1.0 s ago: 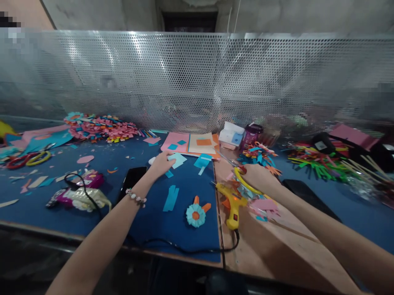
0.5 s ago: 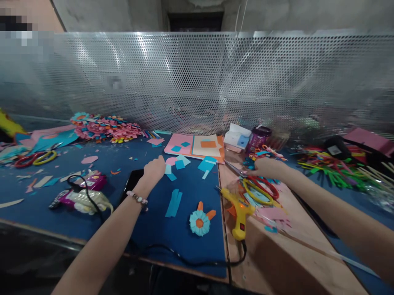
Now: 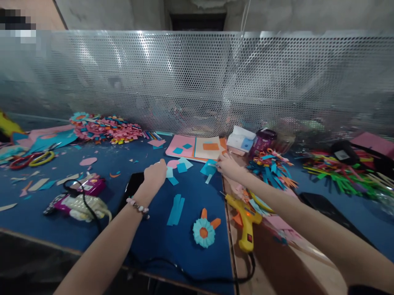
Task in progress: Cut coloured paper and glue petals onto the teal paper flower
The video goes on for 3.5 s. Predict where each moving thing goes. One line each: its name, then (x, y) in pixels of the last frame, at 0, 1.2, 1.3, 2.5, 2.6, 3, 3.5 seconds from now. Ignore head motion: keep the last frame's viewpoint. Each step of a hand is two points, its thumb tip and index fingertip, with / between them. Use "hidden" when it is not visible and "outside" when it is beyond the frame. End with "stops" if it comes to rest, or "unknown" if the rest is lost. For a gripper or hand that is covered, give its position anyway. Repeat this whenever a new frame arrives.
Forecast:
pale mint paper piece: (185, 163) (185, 163) (185, 163) (188, 164) (188, 164) (211, 156) hidden
left hand: (166, 168)/(162, 167) (169, 168)/(167, 166) (169, 167)/(167, 166) (188, 166)/(187, 162) (187, 165)/(186, 160) (170, 157)/(170, 152) (167, 157)/(168, 156)
right hand: (217, 167)/(218, 169) (212, 189)/(205, 184) (211, 189)/(204, 184) (190, 168)/(192, 167) (191, 166)/(193, 167) (205, 148)/(207, 146) (185, 152)/(185, 149)

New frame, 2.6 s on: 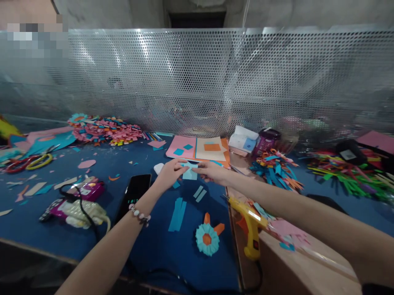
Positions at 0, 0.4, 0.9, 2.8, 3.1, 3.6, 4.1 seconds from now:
large pink paper sheet: (182, 147) (182, 147) (182, 147) (189, 124) (204, 97) (166, 135) (148, 149)
pale mint paper piece: (189, 166) (213, 157) hidden hidden hidden hidden hidden
left hand: (189, 167)/(188, 162) (171, 159)/(171, 153) (168, 159)/(169, 157) (166, 156)/(166, 158) (170, 156)/(170, 153) (170, 149)/(173, 144) (151, 148)/(151, 148)
right hand: (193, 168)/(195, 168) (206, 148)/(208, 147) (186, 153)/(186, 150) (190, 114)/(190, 116) (220, 95)/(213, 93) (185, 124)/(180, 128) unknown

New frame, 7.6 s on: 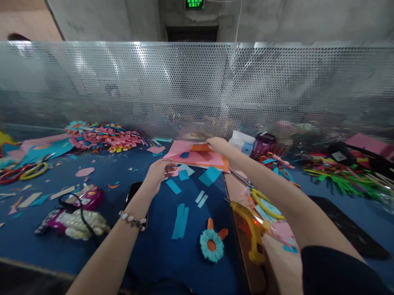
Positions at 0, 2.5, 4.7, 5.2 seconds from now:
scissors with yellow and red handles: (254, 192) (254, 192) (273, 177) (254, 177)
small pink paper square: (156, 149) hidden (190, 172) (218, 203)
cream paper sheet: (198, 140) (212, 155) stops
left hand: (173, 161)/(174, 160) (138, 166)/(131, 163) (180, 165)/(178, 162) (196, 176)/(197, 174)

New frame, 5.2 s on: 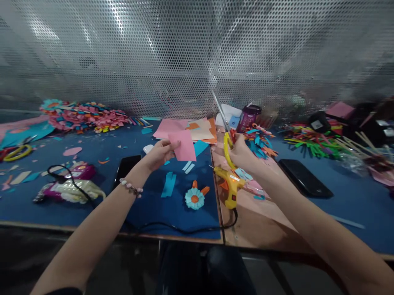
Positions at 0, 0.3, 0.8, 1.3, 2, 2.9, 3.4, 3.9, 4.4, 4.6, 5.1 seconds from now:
scissors with yellow and red handles: (228, 136) (232, 135) (243, 133) (228, 143) (227, 145) (234, 162) (230, 166) stops
small pink paper square: (182, 145) (182, 148) (175, 140) (172, 134) (173, 131) (176, 130) (182, 137) (183, 138) stops
left hand: (179, 143)/(181, 143) (183, 143)/(184, 147) (175, 139)/(176, 136) (170, 134)/(170, 131) (175, 136)/(174, 134) (179, 136)/(176, 133) (183, 142)/(180, 138) (188, 143)/(185, 138) (188, 146)/(191, 144) stops

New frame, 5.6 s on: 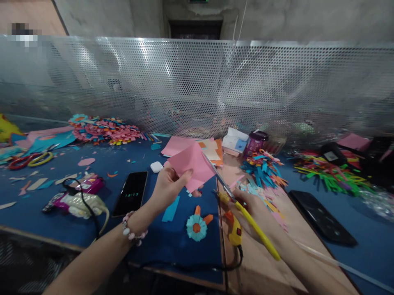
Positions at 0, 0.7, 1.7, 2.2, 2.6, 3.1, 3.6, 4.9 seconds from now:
small pink paper square: (192, 167) (192, 167) (191, 168) (190, 167) (194, 170) (196, 173) (196, 173) (182, 163)
left hand: (195, 172)/(199, 166) (194, 172)/(199, 168) (193, 168)/(199, 183) (194, 167)/(199, 177) (197, 170)/(201, 177) (197, 172)/(203, 185) (198, 173)/(204, 185) (186, 162)/(189, 170)

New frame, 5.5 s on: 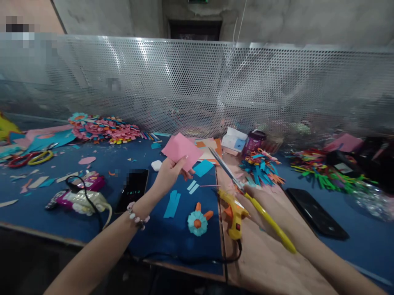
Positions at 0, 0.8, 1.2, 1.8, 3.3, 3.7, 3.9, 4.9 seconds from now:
scissors with yellow and red handles: (243, 190) (238, 192) (238, 192) (237, 192) (233, 191) stops
small pink paper square: (182, 152) (190, 160) (193, 161) (195, 162) stops
left hand: (188, 157)/(192, 169) (198, 165)/(199, 183) (200, 168)/(201, 187) (200, 169)/(200, 188) (197, 165)/(198, 184) stops
right hand: (237, 192)/(246, 202) (238, 196)/(243, 205) (236, 196)/(242, 205) (236, 195)/(242, 204) (232, 198)/(237, 202) (230, 199)/(236, 201) (232, 196)/(238, 201) (229, 199)/(235, 203)

